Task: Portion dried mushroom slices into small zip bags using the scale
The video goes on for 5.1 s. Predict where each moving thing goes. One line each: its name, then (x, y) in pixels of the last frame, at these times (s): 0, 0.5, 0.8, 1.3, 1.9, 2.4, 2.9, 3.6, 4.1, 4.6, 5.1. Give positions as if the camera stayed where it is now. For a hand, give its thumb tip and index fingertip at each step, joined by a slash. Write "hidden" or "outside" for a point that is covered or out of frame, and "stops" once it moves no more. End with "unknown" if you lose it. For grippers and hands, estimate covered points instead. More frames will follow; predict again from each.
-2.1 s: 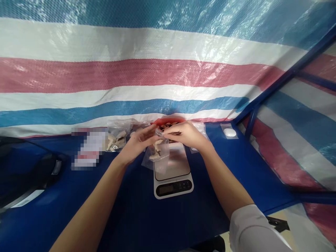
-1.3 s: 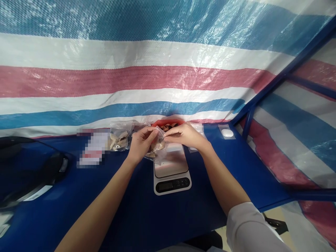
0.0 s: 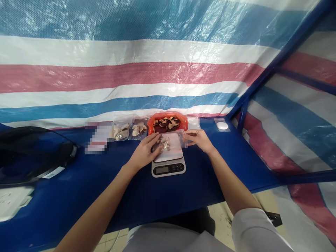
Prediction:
left hand: (162, 147)/(161, 135) (152, 146)/(152, 137) (146, 150)/(146, 140) (147, 151)/(146, 141) (147, 151)/(146, 141) (148, 147)/(148, 139) (162, 149)/(165, 141) (167, 133)/(167, 129) (164, 127)/(162, 129) (164, 126)/(163, 130) (161, 127)/(161, 130)
right hand: (182, 136)/(182, 135) (189, 136)/(187, 134) (190, 144)/(187, 138) (188, 148)/(187, 138) (188, 148)/(187, 138) (190, 140)/(187, 135) (183, 139)/(183, 134) (178, 135)/(176, 133) (178, 126)/(176, 122) (175, 125)/(174, 121) (176, 127)/(176, 127)

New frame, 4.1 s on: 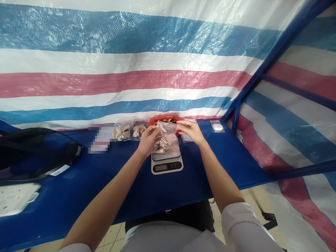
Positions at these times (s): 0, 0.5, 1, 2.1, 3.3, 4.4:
clear zip bag filled with mushroom slices: (165, 139) (166, 142) (167, 144) (166, 145) (167, 148) (168, 149)
left hand: (163, 127)/(161, 130) (163, 126)/(162, 130) (160, 128)/(160, 131) (157, 133)/(157, 135) (159, 134)/(158, 136) (161, 136)/(160, 138)
right hand: (176, 126)/(174, 123) (173, 126)/(172, 123) (174, 127)/(174, 128) (174, 129)/(174, 131) (171, 131)/(171, 134) (171, 133)/(172, 136)

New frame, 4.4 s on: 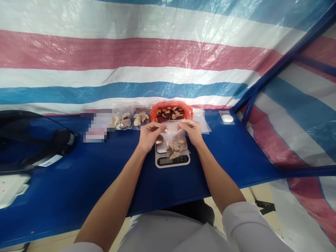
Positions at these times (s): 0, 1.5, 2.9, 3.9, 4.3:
left hand: (167, 126)/(164, 128) (170, 127)/(167, 127) (173, 123)/(170, 123) (172, 124)/(170, 126) (171, 123)/(170, 127)

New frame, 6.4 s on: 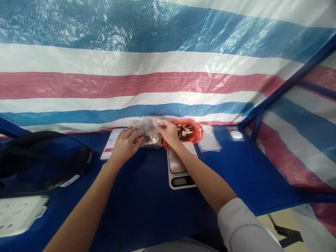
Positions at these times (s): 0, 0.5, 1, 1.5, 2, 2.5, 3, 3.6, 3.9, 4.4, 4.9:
empty clear zip bag: (208, 139) (208, 139) (208, 139) (208, 139) (208, 139) (208, 139) (208, 139) (208, 139) (208, 139) (209, 138) (215, 142)
left hand: (142, 138)/(143, 133) (143, 138)/(145, 134) (143, 137)/(145, 132) (144, 136)/(145, 132) (161, 152)/(162, 145) (164, 159)/(164, 150) (164, 160)/(164, 149) (165, 157)/(164, 148) (165, 158)/(163, 148) (165, 158)/(163, 148) (165, 153)/(165, 148)
right hand: (156, 127)/(156, 123) (160, 133)/(156, 123) (149, 142)/(147, 135) (149, 141)/(146, 137) (184, 152)/(178, 148) (203, 154)/(200, 145) (203, 155)/(200, 145) (204, 143)/(201, 136) (204, 142)/(201, 140) (209, 140)/(206, 139) (220, 140)/(215, 139)

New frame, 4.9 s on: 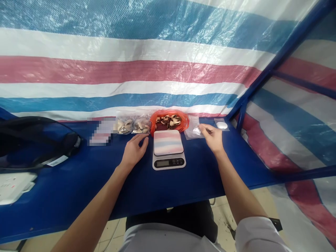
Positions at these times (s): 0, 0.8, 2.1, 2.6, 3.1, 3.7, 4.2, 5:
empty clear zip bag: (194, 127) (170, 135) (156, 137) (155, 138) (154, 138) (151, 130) (154, 130) (160, 127)
left hand: (148, 138)/(150, 135) (165, 128)/(166, 127) (155, 126)/(153, 125) (158, 123)/(157, 131) (161, 124)/(159, 129) (160, 121)/(158, 128) (158, 122)/(153, 129) (171, 136)/(158, 112)
right hand: (199, 126)/(197, 126) (181, 123)/(178, 124) (165, 125)/(165, 119) (165, 127)/(163, 126) (164, 130)/(160, 129) (160, 125)/(161, 131) (167, 123)/(167, 128) (167, 123)/(168, 128)

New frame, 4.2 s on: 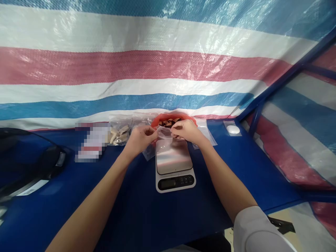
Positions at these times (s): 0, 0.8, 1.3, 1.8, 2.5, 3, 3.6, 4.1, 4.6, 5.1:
empty clear zip bag: (158, 142) (164, 139) (165, 139) (164, 139) (163, 138) (160, 137) (154, 133) stops
left hand: (162, 132)/(156, 139) (178, 146)/(161, 118) (175, 143)/(161, 118) (174, 144)/(162, 120) (173, 139)/(167, 125) (169, 136)/(164, 122) (163, 131)/(158, 121) stops
right hand: (173, 131)/(172, 136) (173, 133)/(174, 139) (172, 127)/(170, 131) (169, 134)/(170, 140) (171, 126)/(168, 126) (174, 127)/(170, 126) (172, 135)/(169, 132) (173, 131)/(170, 130) (176, 133)/(171, 134) (172, 130)/(171, 131)

